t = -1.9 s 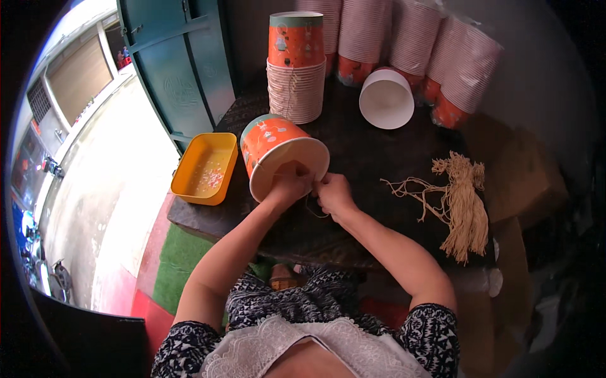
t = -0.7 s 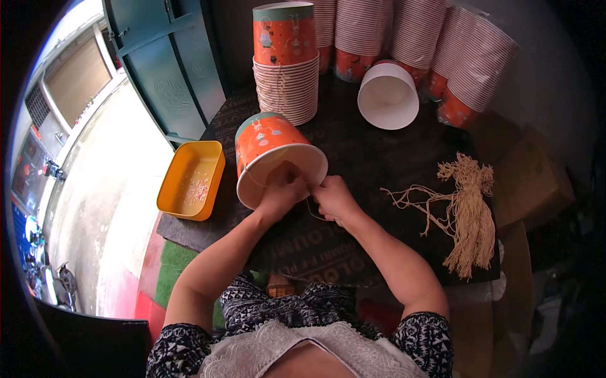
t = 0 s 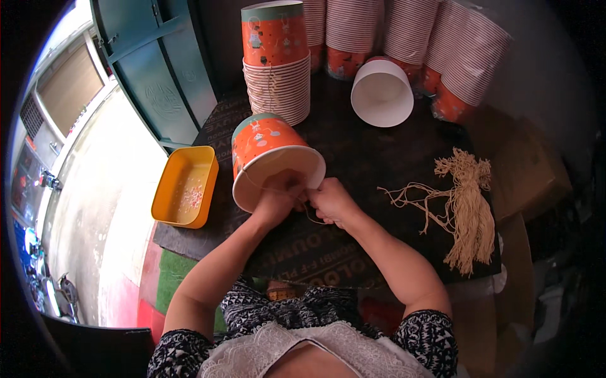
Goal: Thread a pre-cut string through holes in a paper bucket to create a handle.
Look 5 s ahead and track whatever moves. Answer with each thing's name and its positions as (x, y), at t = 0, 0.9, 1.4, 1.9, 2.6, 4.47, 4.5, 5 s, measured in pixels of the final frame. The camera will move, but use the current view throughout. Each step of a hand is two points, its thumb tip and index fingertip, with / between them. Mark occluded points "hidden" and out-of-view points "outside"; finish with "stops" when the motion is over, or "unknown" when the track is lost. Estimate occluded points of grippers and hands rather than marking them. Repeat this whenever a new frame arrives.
orange patterned paper bucket: (275, 159) (273, 163) (279, 159) (285, 155) stops
beige string: (310, 215) (309, 216) (310, 210) (305, 194) (271, 175) (291, 184) stops
right hand: (306, 192)/(306, 199) (309, 192)/(310, 199) (316, 194)/(316, 198) (323, 184)/(324, 186) (309, 196)/(310, 196) (318, 186)/(321, 187) (318, 187)/(321, 187) (315, 187)/(317, 192)

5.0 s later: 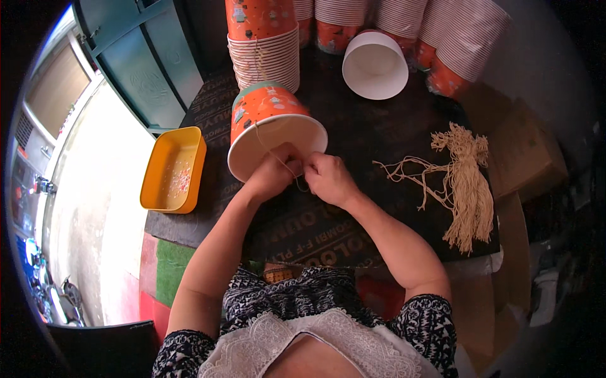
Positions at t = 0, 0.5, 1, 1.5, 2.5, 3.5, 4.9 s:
beige string: (283, 163) (280, 170) (280, 173) (281, 160) (272, 155) (267, 159) (266, 152)
left hand: (300, 167)/(297, 166) (297, 172)/(297, 168) (295, 168)/(299, 157) (288, 162)/(291, 150) (290, 167)/(284, 162) (294, 158)/(291, 163) (290, 153)/(291, 165)
right hand: (307, 163)/(310, 168) (305, 172)/(305, 173) (308, 160)/(310, 155) (311, 158)/(304, 150) (306, 160)/(305, 156) (309, 172)/(306, 168) (290, 178)/(294, 171)

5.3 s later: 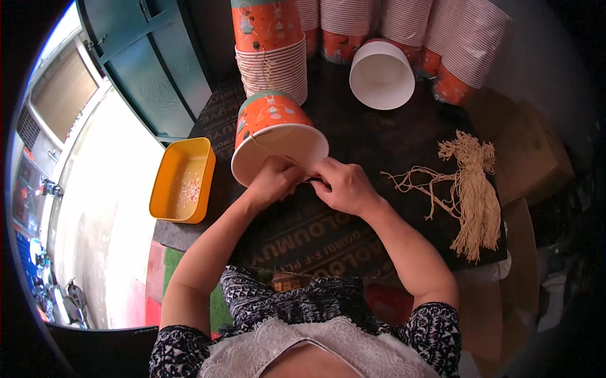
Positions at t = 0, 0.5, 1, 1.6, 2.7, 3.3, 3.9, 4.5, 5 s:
beige string: (280, 158) (283, 164) (291, 171) (290, 179) (297, 172) stops
left hand: (301, 169)/(304, 177) (301, 170)/(302, 178) (302, 185)/(306, 178) (304, 174)/(301, 177) (319, 168)/(317, 172) (307, 159)/(312, 160) (306, 168)/(308, 166) (308, 176)/(306, 175) (307, 174)/(306, 173)
right hand: (318, 179)/(320, 170) (317, 185)/(315, 183) (313, 182)/(315, 179) (337, 168)/(335, 170) (327, 172)/(327, 161) (318, 168)/(321, 165) (318, 166)/(319, 166) (318, 168)/(322, 166) (317, 171)/(320, 171)

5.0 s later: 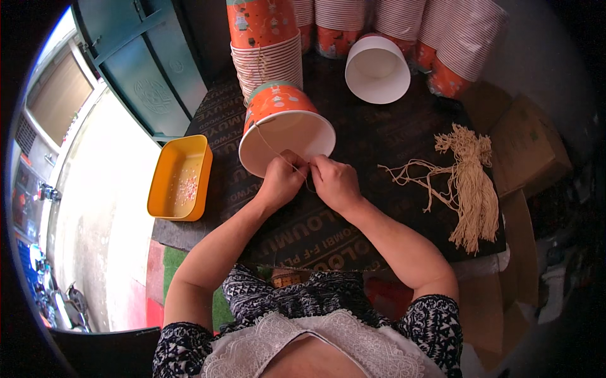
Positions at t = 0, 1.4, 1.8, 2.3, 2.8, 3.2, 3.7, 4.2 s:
orange patterned paper bucket: (285, 128) (292, 123) (292, 123) (289, 124) (287, 125) (282, 124) (289, 123) (265, 111)
beige string: (293, 166) (300, 172) (301, 172) (300, 171) (302, 173) (303, 172) (316, 192) (292, 209)
left hand: (304, 169)/(303, 168) (302, 169)/(301, 167) (304, 174)/(303, 170) (300, 168)/(300, 167) (299, 166)/(298, 167) (296, 165)/(294, 168) (290, 174)/(288, 174) (189, 118)/(219, 113)
right hand: (314, 166)/(317, 166) (316, 165)/(315, 165) (316, 165)/(315, 165) (317, 166)/(319, 166) (324, 174)/(323, 171) (324, 172)/(324, 172) (328, 140)/(330, 151) (328, 133)/(323, 134)

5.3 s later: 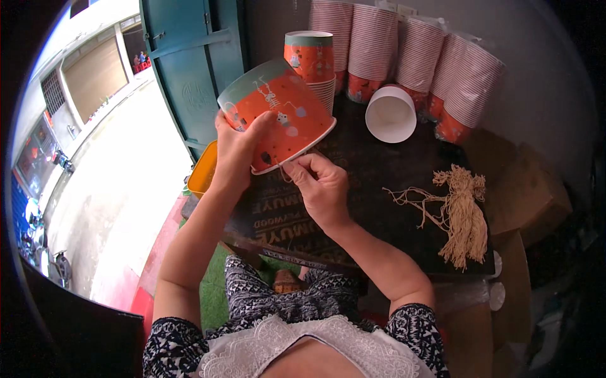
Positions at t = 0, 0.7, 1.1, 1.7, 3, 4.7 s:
orange patterned paper bucket: (277, 113) (231, 39) (258, 19) (301, 21) (312, 44) (307, 59)
beige string: (285, 177) (271, 92) (266, 59) hidden (306, 86) (306, 86)
left hand: (269, 113)/(242, 106) (231, 41)/(194, 34) (253, 17)/(225, 17) (297, 20)/(271, 11) (313, 49)/(285, 26) (314, 41)/(312, 39)
right hand: (287, 165)/(288, 170) (361, 169)/(354, 181) (348, 185)/(347, 193) (337, 201)/(341, 205) (335, 202)/(343, 207) (332, 206)/(337, 211)

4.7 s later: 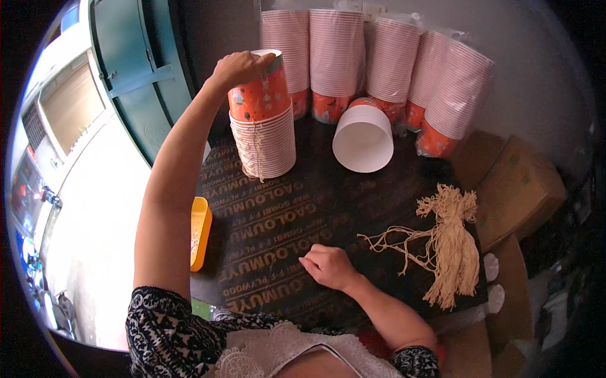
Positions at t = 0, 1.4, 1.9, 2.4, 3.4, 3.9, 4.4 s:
orange patterned paper bucket: (363, 145) (365, 147) (360, 150) (344, 167) (275, 223) stops
beige string: hidden hidden hidden hidden (370, 237) (400, 231) (306, 280)
left hand: (266, 63)/(266, 60) (338, 143)/(329, 139) (330, 142)/(331, 135) (318, 176)/(308, 143) (216, 251)/(229, 243) (242, 265)/(254, 268) (282, 273)/(288, 285)
right hand: (304, 260)/(311, 263) (388, 154)/(395, 149) (387, 154)/(388, 147) (373, 176)/(359, 190) (377, 243)/(379, 243) (368, 238)/(371, 238) (312, 280)/(317, 281)

